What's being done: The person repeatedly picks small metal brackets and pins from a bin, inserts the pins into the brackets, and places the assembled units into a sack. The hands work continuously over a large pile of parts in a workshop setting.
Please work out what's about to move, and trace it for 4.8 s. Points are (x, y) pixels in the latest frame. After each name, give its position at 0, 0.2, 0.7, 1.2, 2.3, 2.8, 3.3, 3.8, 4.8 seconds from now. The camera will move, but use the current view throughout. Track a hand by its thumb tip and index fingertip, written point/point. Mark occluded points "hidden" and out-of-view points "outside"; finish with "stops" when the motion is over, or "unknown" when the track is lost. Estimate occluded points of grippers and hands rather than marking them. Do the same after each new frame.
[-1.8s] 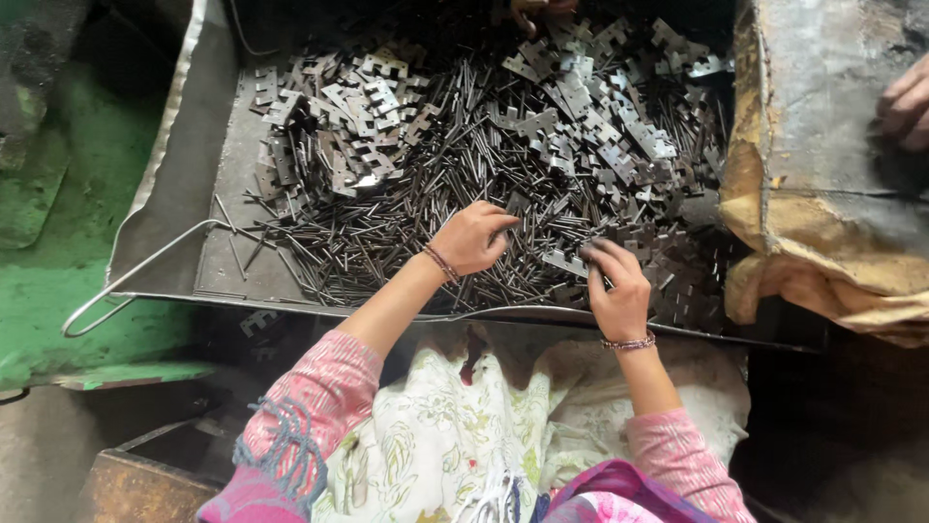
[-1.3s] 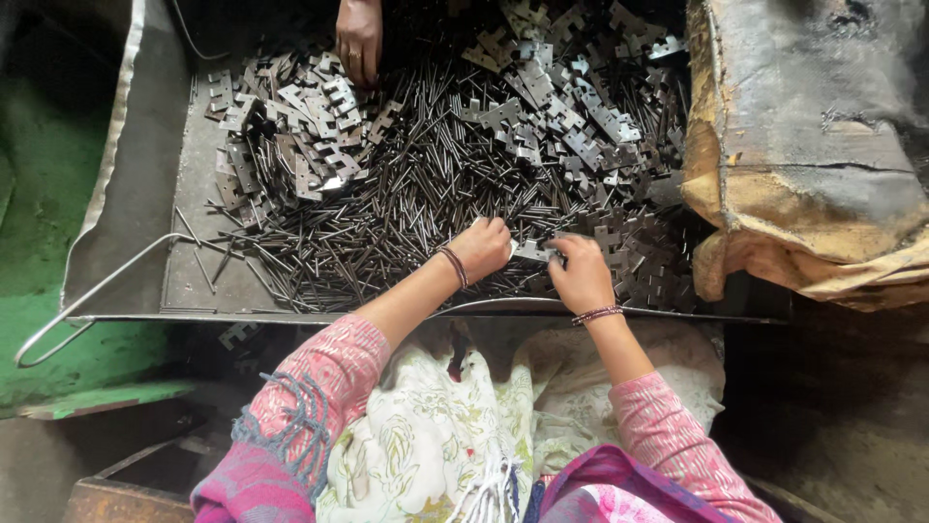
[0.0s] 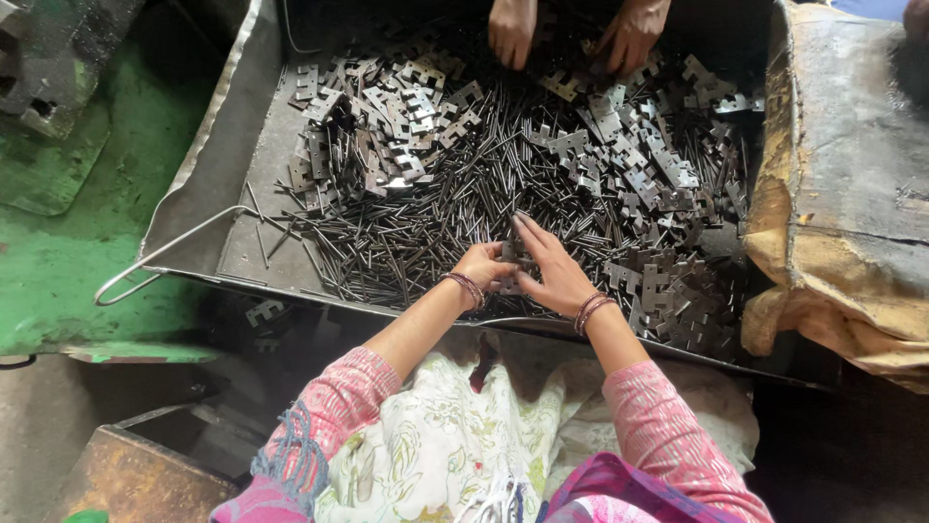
notched steel hinge leaf: (509, 261) (511, 264) (507, 263) (503, 260) (495, 266) (502, 250) (560, 235) outside hidden
notched steel hinge leaf: (521, 253) (522, 256) (521, 263) (511, 259) (505, 272) (508, 254) (564, 238) outside hidden
left hand: (518, 267)/(521, 255) (521, 272)/(524, 259) (512, 257)/(516, 247) (504, 248)/(509, 242) (490, 222)/(510, 247) (502, 242)/(512, 240) (528, 223)/(535, 218) (445, 173)/(425, 164) (407, 231)/(377, 212)
right hand: (517, 276)/(519, 213) (514, 295)/(514, 218) (519, 291)/(533, 220) (568, 283)/(564, 262) (514, 260)/(498, 254) (511, 274)/(518, 242) (563, 255)/(566, 227) outside (628, 299)/(625, 282)

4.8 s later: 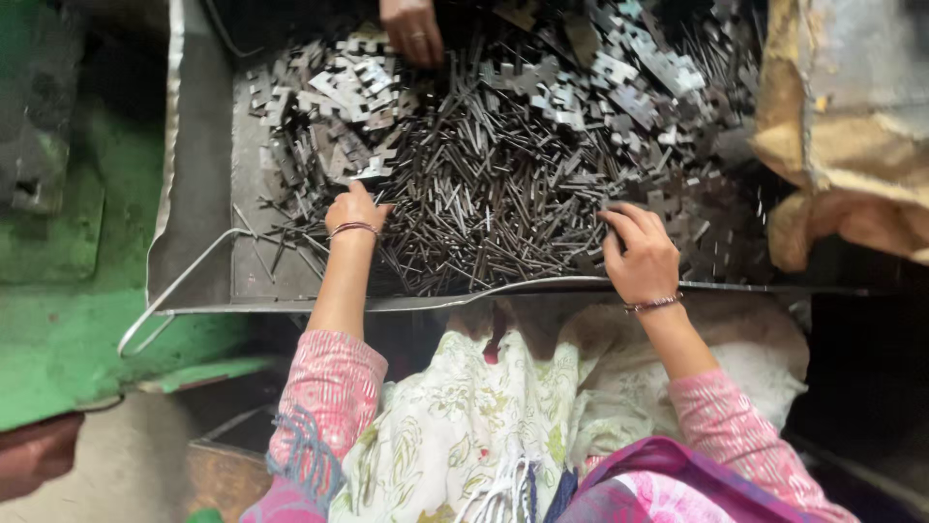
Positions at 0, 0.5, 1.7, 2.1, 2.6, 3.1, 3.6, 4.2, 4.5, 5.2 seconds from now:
notched steel hinge leaf: (369, 171) (403, 178) (501, 212) (496, 214) (500, 216) (498, 211) (494, 193) (506, 196) (617, 146) outside
left hand: (389, 208)/(355, 197) (392, 187)/(394, 174) (512, 201)/(514, 194) (510, 203)/(508, 195) (512, 203)/(510, 192) (516, 201)/(510, 182) (485, 172)/(513, 175) (498, 171)/(520, 162) (456, 164)/(464, 151) (380, 155)/(378, 161)
right hand: (612, 230)/(604, 213) (610, 237)/(609, 220) (610, 231)/(607, 215) (653, 208)/(654, 197) (635, 219)/(643, 197) (588, 199)/(588, 186) (495, 220)/(501, 195) (512, 215)/(509, 182) (626, 159)/(623, 130) outside

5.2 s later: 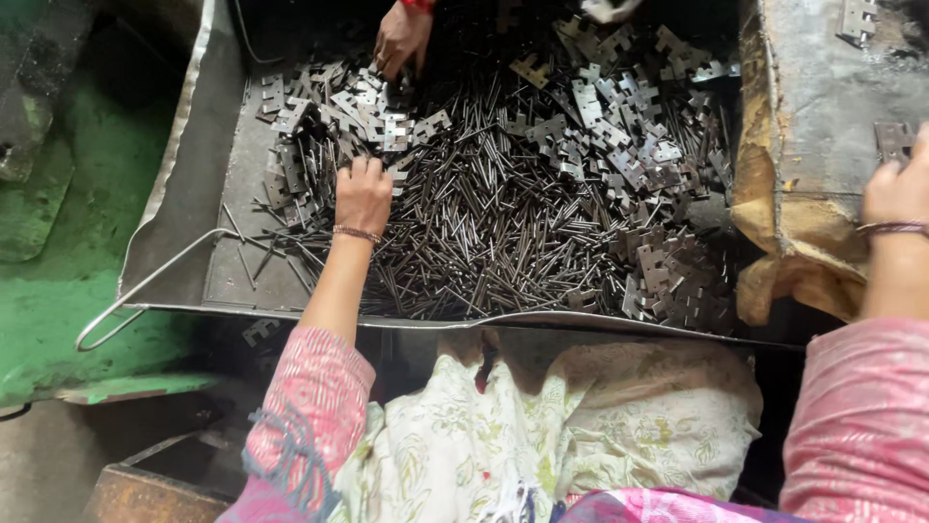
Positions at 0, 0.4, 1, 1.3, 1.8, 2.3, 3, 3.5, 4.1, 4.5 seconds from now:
notched steel hinge leaf: (392, 180) (480, 209) (479, 216) (479, 222) (479, 232) (479, 241) (487, 235) (490, 229) (495, 216) (501, 215)
notched steel hinge leaf: hidden hidden hidden hidden hidden (521, 259) (544, 257) (555, 267) (504, 221) (507, 218)
left hand: (382, 180)/(379, 184) (462, 225)/(478, 216) (472, 232)/(469, 208) (514, 259)/(518, 250) (527, 265)/(525, 258) (489, 226)/(491, 227) (496, 229)/(497, 227) (497, 233)/(499, 219) (491, 217)/(500, 213) (498, 220)/(510, 208)
right hand: (878, 180)/(882, 149) (620, 246)/(618, 226) (597, 265)/(587, 244) (594, 267)/(588, 248) (592, 268)/(589, 252) (571, 282)/(559, 245) (550, 271)/(559, 247) (564, 262)/(563, 250) (495, 249)/(497, 228) (497, 247)/(506, 213)

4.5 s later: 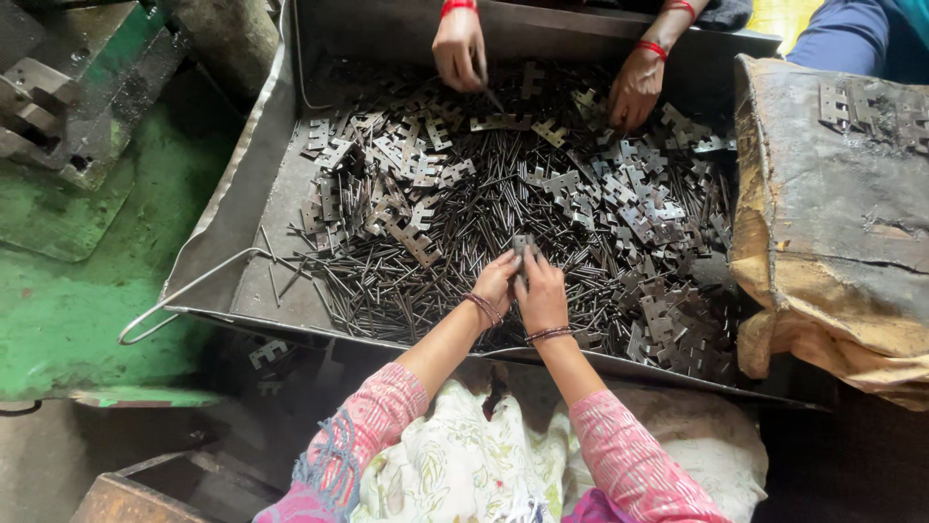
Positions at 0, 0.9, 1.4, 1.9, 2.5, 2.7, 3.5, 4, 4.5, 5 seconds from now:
notched steel hinge leaf: (523, 251) hidden hidden (891, 222) (891, 222) (891, 222) (891, 222) (891, 222) hidden hidden
notched steel hinge leaf: (528, 254) hidden hidden (901, 220) (901, 220) (901, 220) (901, 220) hidden hidden hidden
notched steel hinge leaf: hidden (417, 208) (426, 213) (531, 273) hidden hidden (519, 289) (521, 287) (520, 276) (592, 246)
thin steel pin: hidden hidden hidden hidden hidden hidden (579, 272) (534, 280) hidden hidden
left hand: (518, 258)/(529, 247) (410, 239)/(421, 225) (438, 240)/(434, 238) (526, 279)/(522, 268) (540, 280)/(542, 278) (547, 274)/(551, 270) (527, 285)/(525, 271) (508, 262)/(526, 274) (522, 270)/(529, 266) (495, 252)/(494, 242)
right hand: (518, 278)/(528, 248) (824, 219)/(829, 203) (806, 228)/(806, 215) (629, 299)/(633, 284) (619, 312)/(622, 284) (619, 308)/(619, 287) (591, 280)/(592, 269) (534, 276)/(535, 274) (529, 292)/(535, 264) (608, 259)/(605, 240)

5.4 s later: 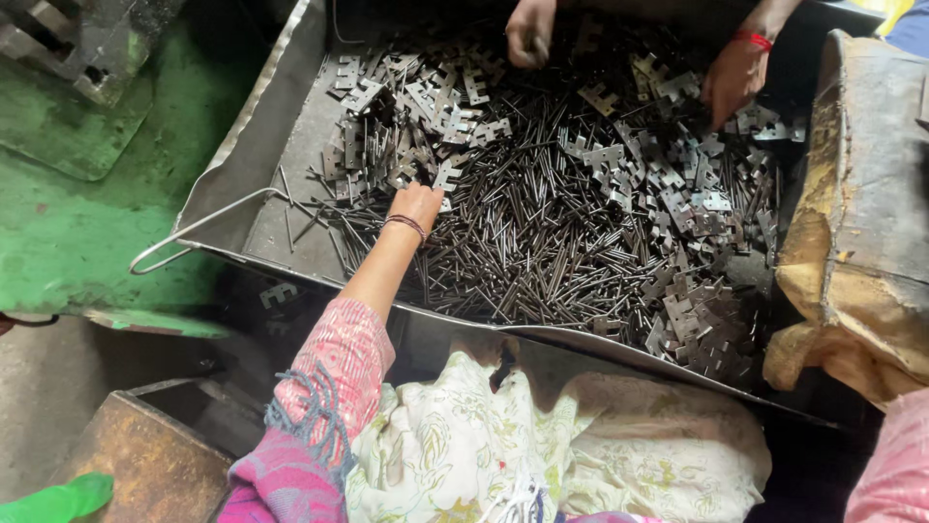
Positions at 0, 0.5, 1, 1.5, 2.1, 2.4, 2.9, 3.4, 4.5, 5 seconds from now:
notched steel hinge leaf: (793, 232) outside outside outside outside outside outside outside hidden hidden
notched steel hinge leaf: (433, 202) hidden hidden hidden hidden (568, 236) (563, 253) (555, 260) (561, 258) (568, 248)
left hand: (427, 207)/(430, 199) (520, 216)/(524, 213) (556, 222)/(570, 212) (525, 201)/(540, 194) (549, 219)/(553, 217) (574, 240)/(582, 235) (561, 253)/(571, 250) (558, 257)/(569, 253) (561, 243)/(570, 242) (559, 247)/(566, 251)
right hand: (880, 240)/(890, 229) (878, 272)/(880, 268) outside (813, 282)/(811, 258) (615, 317)/(612, 296) (613, 299)/(617, 283) (582, 271)/(592, 278) (615, 274)/(627, 282) (662, 293)/(679, 292) (572, 263)/(591, 259)

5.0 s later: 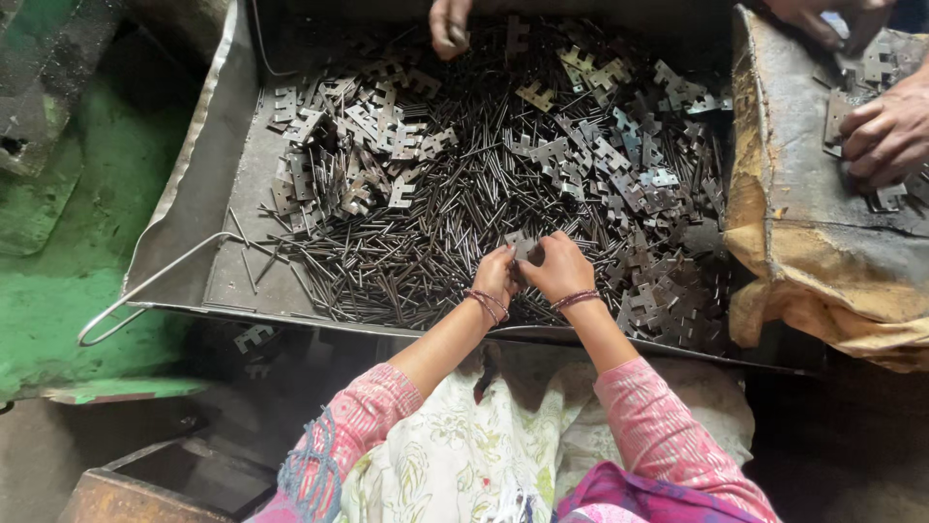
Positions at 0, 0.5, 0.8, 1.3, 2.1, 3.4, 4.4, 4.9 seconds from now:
notched steel hinge leaf: hidden hidden hidden hidden hidden (399, 178) (411, 214) (520, 283)
left hand: (513, 247)/(520, 250) (512, 247)/(522, 245) (511, 242)/(520, 239) (516, 247)/(524, 240) (521, 251)/(531, 241) (401, 194)/(407, 188) (404, 207)/(410, 205) (509, 277)/(525, 273)
right hand: (521, 263)/(540, 256) (525, 258)/(537, 250) (522, 265)/(537, 242) (521, 265)/(533, 244) (527, 271)/(525, 241) (728, 250)/(722, 233) (593, 278)/(587, 262) (593, 278)/(589, 260)

